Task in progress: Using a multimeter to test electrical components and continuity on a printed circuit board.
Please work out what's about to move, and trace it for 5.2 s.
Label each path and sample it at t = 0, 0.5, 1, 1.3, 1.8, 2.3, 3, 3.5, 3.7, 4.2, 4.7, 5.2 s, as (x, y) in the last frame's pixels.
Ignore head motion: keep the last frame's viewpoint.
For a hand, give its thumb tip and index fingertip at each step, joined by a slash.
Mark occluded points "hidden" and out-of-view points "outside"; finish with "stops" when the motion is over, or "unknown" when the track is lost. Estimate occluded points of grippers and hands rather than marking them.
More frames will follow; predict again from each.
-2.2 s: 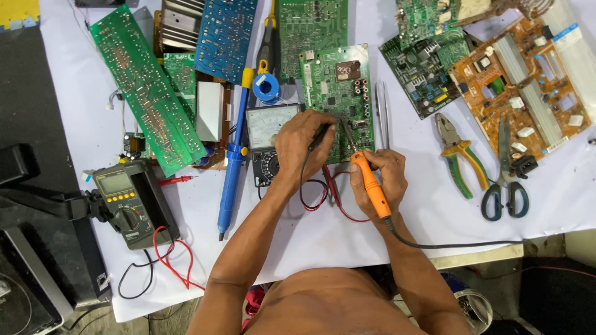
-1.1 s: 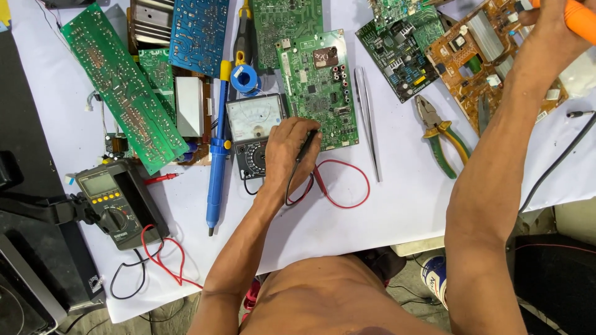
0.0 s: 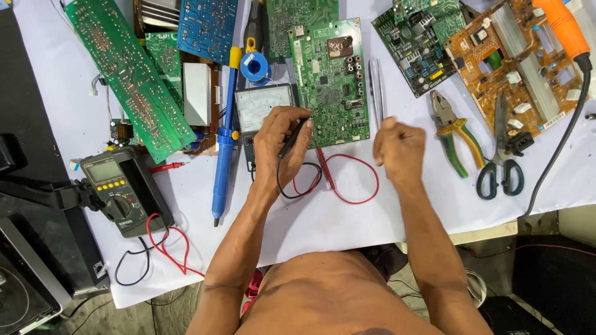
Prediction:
black multimeter probe: (292, 139) (287, 127) (305, 100) (316, 105) (314, 110) (312, 113) (326, 146) (318, 116) (316, 116) (318, 117) (314, 130) (313, 124)
red multimeter probe: (323, 166) (327, 169) (369, 90) (363, 102) (359, 113) (357, 114) (351, 117) (352, 116) (354, 114) (353, 112) (358, 99) (358, 104)
left hand: (307, 121)/(309, 114) (300, 109)/(299, 100) (324, 92)/(322, 82) (335, 95)/(332, 88) (331, 99)/(332, 95) (329, 103)/(330, 99) (328, 108)/(329, 110) (328, 106)/(327, 101) (329, 106)/(331, 102) (329, 104)/(329, 99) (322, 114)/(324, 106) (323, 112)/(325, 104)
right hand: (388, 111)/(380, 156) (331, 167)/(329, 162) (359, 86)/(381, 64) (352, 95)/(354, 80) (342, 101)/(343, 96) (343, 105)/(342, 99) (338, 104)/(341, 99) (341, 107)/(343, 100) (341, 104)/(342, 99) (340, 106)/(341, 96) (341, 97)/(340, 92) (342, 101)/(341, 93)

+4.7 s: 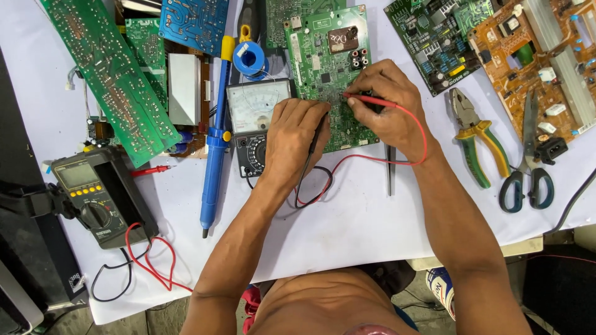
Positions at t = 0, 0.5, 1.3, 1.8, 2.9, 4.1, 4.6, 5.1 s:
black multimeter probe: (317, 135) (316, 127) (313, 129) stops

